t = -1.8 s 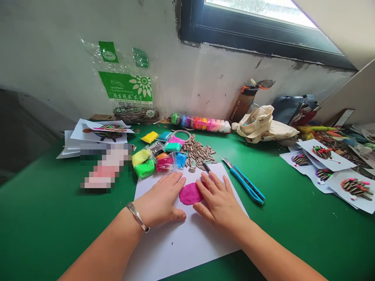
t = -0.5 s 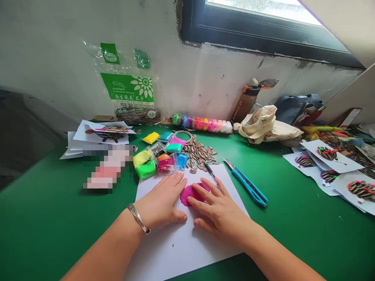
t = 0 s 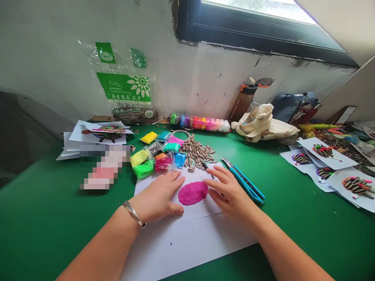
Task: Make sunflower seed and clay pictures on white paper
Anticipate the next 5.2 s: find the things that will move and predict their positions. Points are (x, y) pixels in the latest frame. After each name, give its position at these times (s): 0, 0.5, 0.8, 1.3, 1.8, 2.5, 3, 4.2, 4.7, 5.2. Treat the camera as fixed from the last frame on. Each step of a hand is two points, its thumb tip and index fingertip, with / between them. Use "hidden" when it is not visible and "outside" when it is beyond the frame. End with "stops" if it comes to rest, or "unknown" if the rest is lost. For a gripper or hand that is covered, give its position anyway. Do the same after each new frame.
left hand: (183, 212)/(187, 180) (186, 209)/(188, 178) (185, 210)/(188, 179) (183, 214)/(189, 184) (183, 212)/(190, 183) (183, 213)/(189, 183) (182, 213)/(189, 182) (191, 202)/(195, 195) stops
right hand: (212, 189)/(203, 182) (204, 195)/(198, 179) (203, 194)/(197, 181) (204, 204)/(196, 188) (202, 203)/(200, 193) (205, 201)/(202, 185) (207, 199)/(201, 188) (212, 217)/(204, 213) (211, 224)/(201, 213) (205, 219)/(193, 202)

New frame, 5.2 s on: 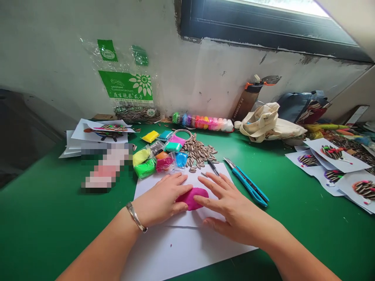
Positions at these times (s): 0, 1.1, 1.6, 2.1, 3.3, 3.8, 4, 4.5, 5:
left hand: (190, 205)/(194, 195) (180, 193)/(187, 188) (181, 194)/(188, 187) (186, 200)/(188, 187) (184, 187)/(189, 183) (183, 184)/(189, 180) stops
right hand: (206, 221)/(194, 203) (192, 223)/(185, 193) (192, 230)/(180, 201) (198, 224)/(188, 201) (197, 223)/(188, 194) (197, 212)/(192, 187) (197, 204)/(193, 180) (197, 202)/(194, 178) (205, 202)/(200, 179)

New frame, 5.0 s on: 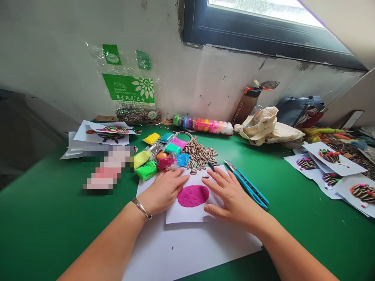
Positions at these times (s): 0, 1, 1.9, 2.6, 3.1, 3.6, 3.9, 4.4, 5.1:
single sunflower seed: (205, 177) (205, 177) (205, 177) (205, 177) (205, 177) (204, 178) (199, 181) (197, 185) (197, 186)
left hand: (184, 184)/(191, 181) (193, 199)/(192, 201) unknown
right hand: (207, 205)/(202, 181) (215, 220)/(205, 206) (211, 224)/(199, 208) (207, 223)/(195, 206) (212, 177)/(203, 177) (209, 176)/(206, 180) (204, 181)/(200, 186) (203, 182)/(200, 188) (202, 184)/(199, 190)

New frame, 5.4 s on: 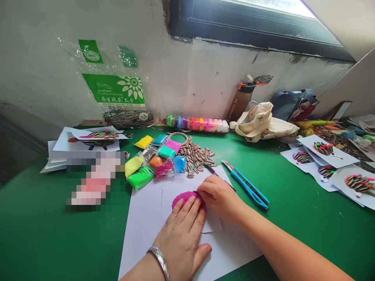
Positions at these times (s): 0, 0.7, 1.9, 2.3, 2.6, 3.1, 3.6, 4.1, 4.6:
single sunflower seed: (196, 192) (201, 189) (204, 195) (201, 191) (198, 192) (188, 193) (188, 193) (181, 193) (177, 194)
right hand: (202, 190)/(198, 195) (206, 190)/(203, 196) (209, 195)/(205, 199) (207, 192)/(203, 198) (204, 191)/(201, 196) (192, 189)/(192, 197) (191, 189)/(191, 197) (186, 187)/(188, 197) (182, 188)/(186, 199)

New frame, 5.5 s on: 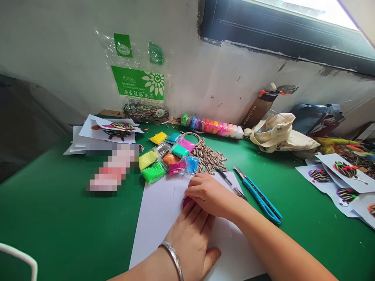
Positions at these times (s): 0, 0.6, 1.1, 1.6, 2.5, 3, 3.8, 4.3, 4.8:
single sunflower seed: (196, 192) (200, 191) (200, 193) (205, 193) (212, 194) (214, 194) (216, 192) (220, 203) (220, 208)
left hand: (224, 253)/(218, 207) (214, 247)/(217, 210) unknown
right hand: (192, 193)/(196, 203) (205, 187)/(203, 195) (205, 190)/(203, 197) unknown

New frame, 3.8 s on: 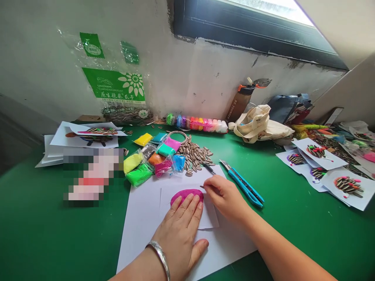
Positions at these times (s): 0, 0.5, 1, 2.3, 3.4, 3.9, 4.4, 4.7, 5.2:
single sunflower seed: (202, 187) (206, 197) (206, 201) (206, 197) (204, 206) (203, 204) (209, 199) (207, 203) (206, 200)
left hand: (203, 239)/(205, 205) (197, 230)/(205, 203) stops
right hand: (207, 187)/(203, 191) (212, 193)/(205, 197) (211, 197)/(205, 204) (211, 193)/(207, 199) (207, 203)/(202, 206) (207, 203)/(203, 208) (214, 194)/(212, 200) (211, 197)/(209, 203) (211, 196)/(208, 202)

